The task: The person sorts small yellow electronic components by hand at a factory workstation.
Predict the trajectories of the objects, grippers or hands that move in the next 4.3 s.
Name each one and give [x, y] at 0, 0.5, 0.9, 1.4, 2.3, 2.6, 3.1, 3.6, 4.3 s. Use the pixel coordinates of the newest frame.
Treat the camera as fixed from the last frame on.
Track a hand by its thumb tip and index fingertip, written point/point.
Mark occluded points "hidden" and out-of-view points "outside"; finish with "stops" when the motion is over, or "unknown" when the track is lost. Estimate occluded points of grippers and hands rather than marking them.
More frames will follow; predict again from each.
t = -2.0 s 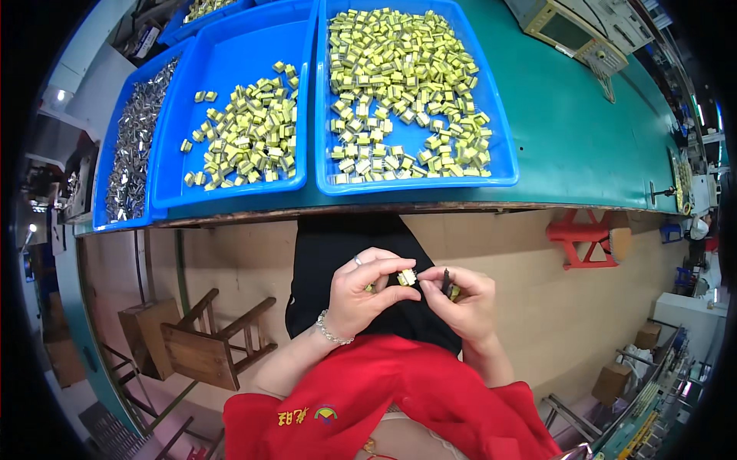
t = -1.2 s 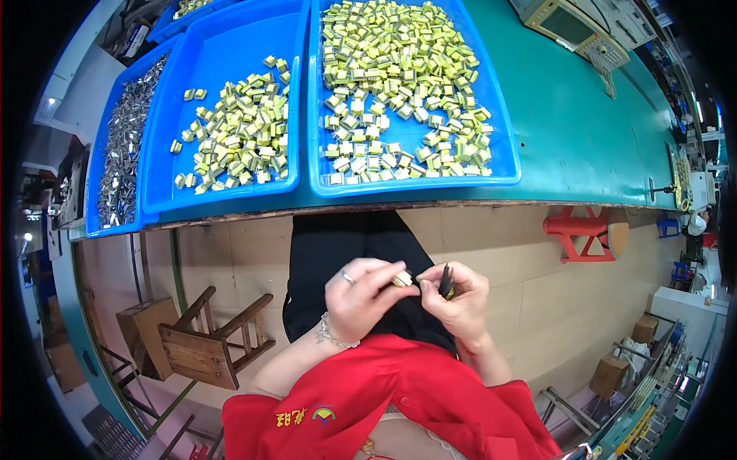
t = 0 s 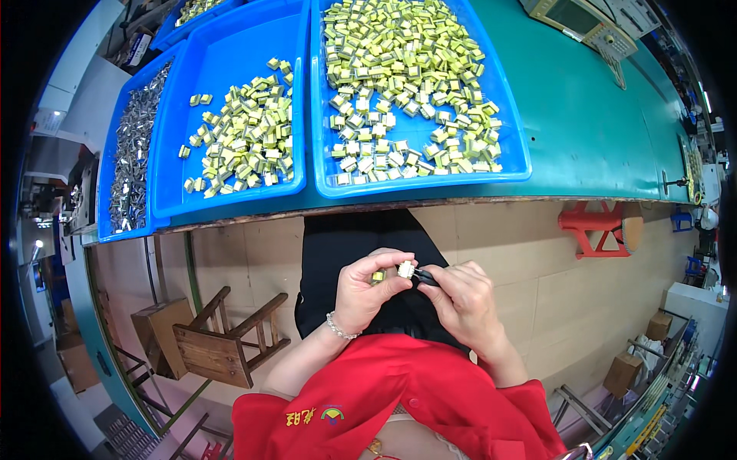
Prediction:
black snips with yellow handle: [426, 277] [431, 281] [437, 278] [428, 269] [446, 265] [431, 276] [434, 278] [424, 282] [434, 271]
small yellow transformer: [378, 276] [375, 284] [361, 290] [371, 280] [391, 257] [400, 271] [405, 277] [410, 281] [286, 221]
left hand: [409, 283]/[410, 256] [412, 291]/[413, 263] [400, 297]/[404, 267] [298, 116]/[299, 95] [385, 263]/[396, 219] [399, 284]/[399, 254] [407, 292]/[410, 266] [409, 293]/[415, 270] [293, 233]/[283, 202]
right hand: [423, 285]/[429, 274] [428, 290]/[432, 275] [430, 285]/[433, 268] [419, 280]/[423, 260] [435, 274]/[442, 247] [425, 287]/[431, 266] [427, 287]/[432, 272] [425, 288]/[429, 276] [428, 280]/[433, 267]

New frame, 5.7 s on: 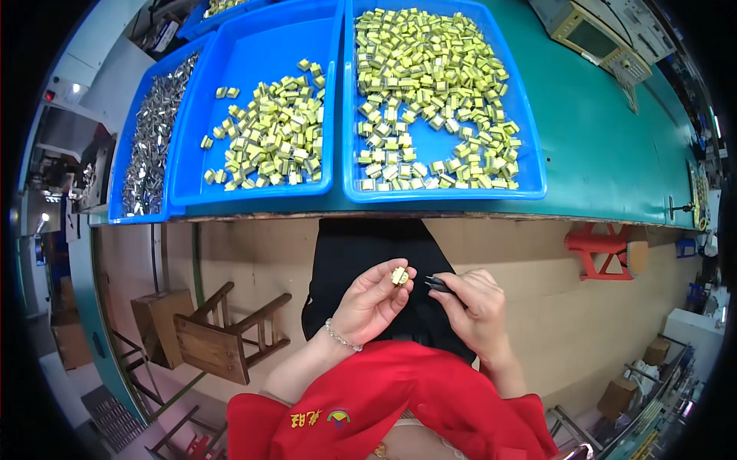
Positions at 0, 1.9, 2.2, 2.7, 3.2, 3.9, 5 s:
black snips with yellow handle: [439, 284] [452, 282] [480, 282] [472, 285] [458, 278] [422, 285] [422, 291]
small yellow transformer: hidden hidden hidden [438, 163] [395, 267] [399, 282] [404, 286]
small yellow transformer: hidden hidden [438, 162] hidden hidden [378, 308] hidden
left hand: [383, 275]/[398, 259] [445, 165]/[446, 156] [431, 169]/[442, 146] [436, 165]/[438, 149] [386, 271]/[403, 250] [380, 282]/[402, 266] [393, 291]/[404, 271]
right hand: [435, 292]/[441, 280] [445, 285]/[450, 267] [466, 286]/[474, 270] [459, 289]/[468, 272] [449, 285]/[455, 263] [422, 295]/[427, 279] [423, 300]/[428, 287]

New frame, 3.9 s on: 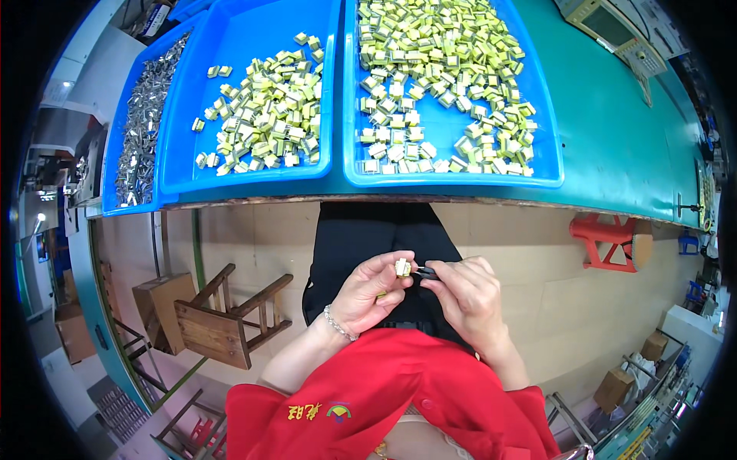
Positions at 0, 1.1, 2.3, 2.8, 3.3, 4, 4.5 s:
black snips with yellow handle: [427, 273] [427, 278] [453, 266] [459, 263] [473, 277] [462, 289] [464, 289]
small yellow transformer: [381, 296] hidden hidden [355, 109] hidden hidden hidden
small yellow transformer: hidden hidden [418, 151] [414, 120] [408, 265] [420, 278] [420, 277]
left hand: [383, 268]/[406, 251] [397, 277]/[408, 256] [417, 163]/[420, 146] [400, 124]/[411, 119] [390, 250]/[421, 248] [406, 262]/[423, 271] [406, 257]/[423, 274]
right hand: [427, 283]/[433, 266] [428, 287]/[433, 274] [441, 276]/[451, 260] [447, 270]/[456, 252] [448, 275]/[448, 259] [434, 280]/[434, 270] [434, 283]/[434, 273]

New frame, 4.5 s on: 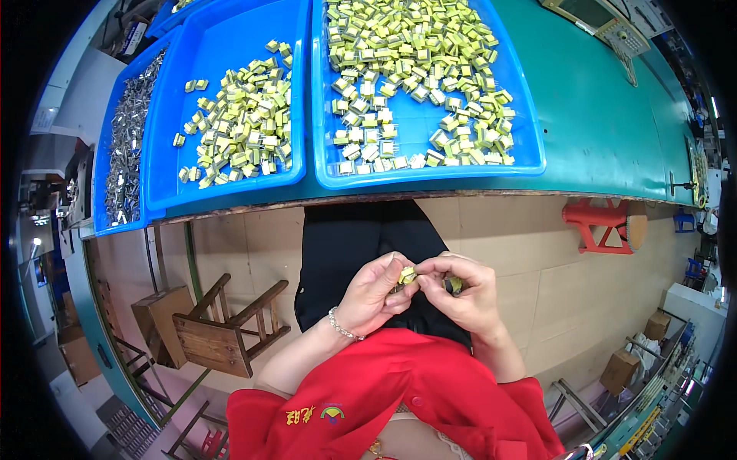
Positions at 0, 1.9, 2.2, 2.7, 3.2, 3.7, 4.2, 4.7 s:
black snips with yellow handle: [451, 284] [426, 270] [426, 271] [428, 272] [431, 269] [436, 262] stops
left hand: [391, 255]/[410, 272] [385, 260]/[409, 251] [388, 264]/[410, 254] [393, 266]/[409, 253] [383, 270]/[389, 259] [312, 96]/[325, 81] [377, 109]/[394, 96] [366, 245]/[381, 229]
right hand: [421, 280]/[420, 270] [422, 280]/[428, 266] [423, 280]/[429, 267] [424, 282]/[429, 269] [425, 277]/[429, 261] [427, 270]/[433, 254] [432, 271]/[438, 255] [426, 271]/[431, 252]

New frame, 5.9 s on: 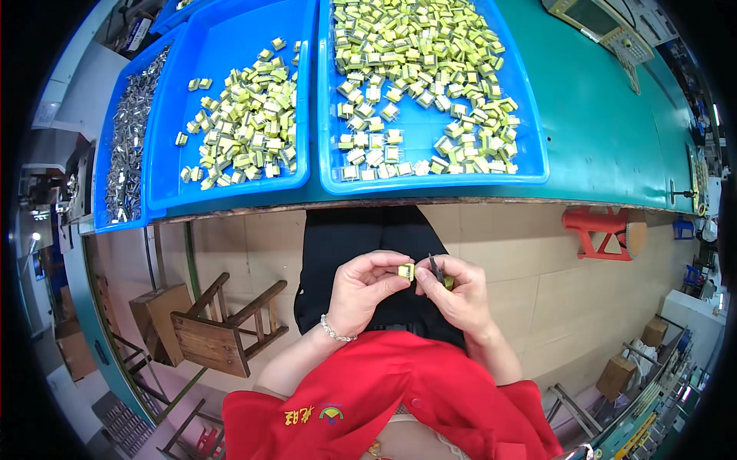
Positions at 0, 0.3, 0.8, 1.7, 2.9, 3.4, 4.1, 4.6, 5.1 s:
black snips with yellow handle: [440, 274] [442, 277] [443, 290] [446, 292] [445, 290] [446, 288] [450, 284] [450, 288] [443, 298]
small yellow transformer: [407, 271] [410, 268] [412, 272] [416, 274] [422, 267] [421, 267] [421, 267] [417, 274] [415, 281]
left hand: [402, 282]/[404, 259] [398, 272]/[405, 254] [400, 272]/[408, 261] [403, 278]/[407, 266] [411, 278]/[413, 267] [412, 278]/[413, 268] [399, 267]/[408, 255] [398, 274]/[409, 265] [400, 279]/[408, 273]
right hand: [416, 276]/[414, 271] [411, 283]/[414, 258] [411, 281]/[414, 262] [415, 284]/[415, 262] [421, 273]/[428, 259] [420, 273]/[428, 259] [419, 276]/[427, 257] [417, 283]/[419, 264] [419, 288]/[416, 270]

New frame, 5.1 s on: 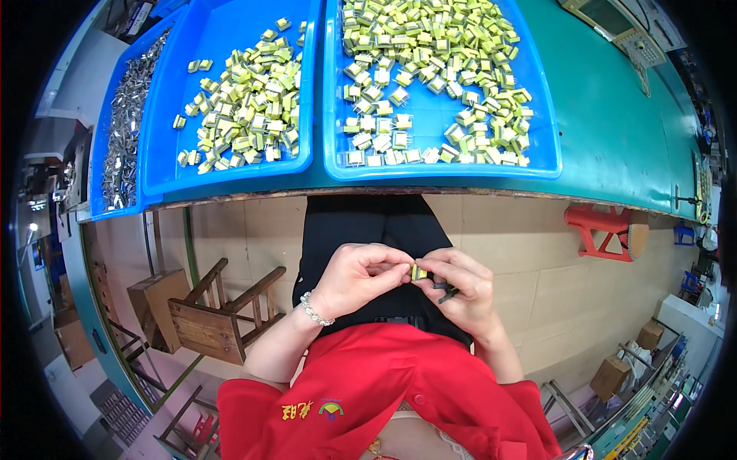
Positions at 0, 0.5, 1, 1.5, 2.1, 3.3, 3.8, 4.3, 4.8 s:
black snips with yellow handle: [447, 291] [457, 278] [457, 277] [456, 271] [437, 262] [436, 267] [446, 262] stops
small yellow transformer: [418, 273] [431, 263] [432, 270] [426, 258] [414, 258] [420, 264] [406, 261] hidden hidden
left hand: [403, 270]/[411, 264] [405, 264]/[415, 250] [416, 270]/[424, 263] [415, 263]/[427, 239] [402, 262]/[412, 239] [410, 271]/[421, 248] [389, 260]/[401, 246] [400, 132]/[396, 118] [397, 131]/[411, 101]
right hand: [422, 280]/[420, 261] [430, 276]/[427, 254] [441, 269]/[424, 257] [422, 273]/[426, 247] [430, 272]/[437, 249] [431, 273]/[437, 259] [434, 269]/[440, 253] [433, 266]/[438, 249] [434, 262]/[440, 244]

